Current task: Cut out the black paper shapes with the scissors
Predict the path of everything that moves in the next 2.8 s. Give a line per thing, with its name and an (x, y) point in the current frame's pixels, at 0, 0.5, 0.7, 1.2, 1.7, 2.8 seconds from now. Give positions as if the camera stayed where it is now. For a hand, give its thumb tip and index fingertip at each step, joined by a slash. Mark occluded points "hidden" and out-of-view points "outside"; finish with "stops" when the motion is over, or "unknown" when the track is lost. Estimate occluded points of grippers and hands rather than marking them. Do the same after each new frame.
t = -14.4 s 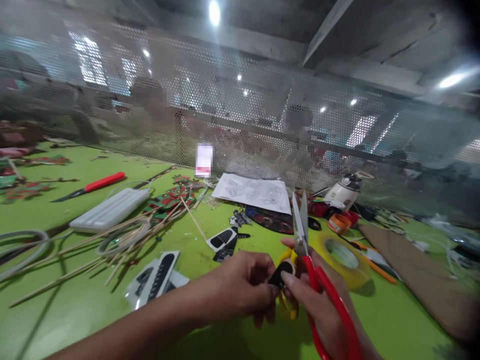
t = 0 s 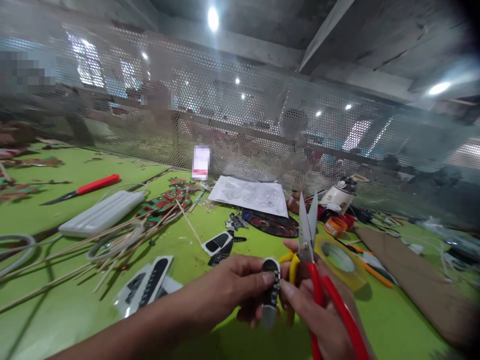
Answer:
scissors with red and yellow handles: (307, 260) (307, 262) (308, 261) (293, 261) hidden (320, 255)
black sneaker-shaped paper cutout: (271, 290) (269, 290) (267, 282) (268, 272) (258, 256) (279, 273)
left hand: (282, 276)/(277, 301) (283, 273)/(276, 296) (277, 265)/(274, 288) (282, 274)/(285, 280) (270, 257)/(273, 266) (275, 262)/(275, 284)
right hand: (283, 276)/(286, 248) (281, 276)/(288, 248) (284, 275)/(286, 252) (278, 270)/(276, 249) unknown

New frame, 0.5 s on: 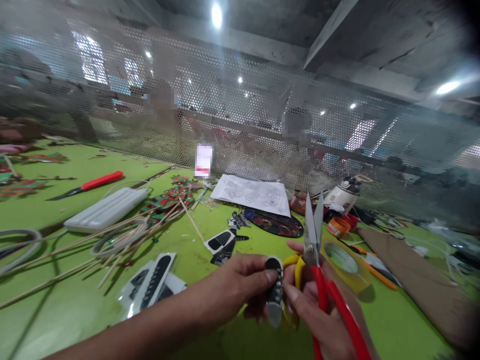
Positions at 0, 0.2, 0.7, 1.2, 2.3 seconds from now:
scissors with red and yellow handles: (312, 262) (313, 261) (297, 260) hidden (326, 255)
black sneaker-shaped paper cutout: (274, 289) (272, 281) (272, 271) (263, 255) (284, 273)
left hand: (287, 272)/(281, 295) (281, 265)/(278, 288) (286, 274)/(290, 279) (274, 256)/(277, 265) (279, 261)/(279, 283)
right hand: (285, 276)/(292, 247) (289, 274)/(290, 251) (282, 270)/(279, 248) unknown

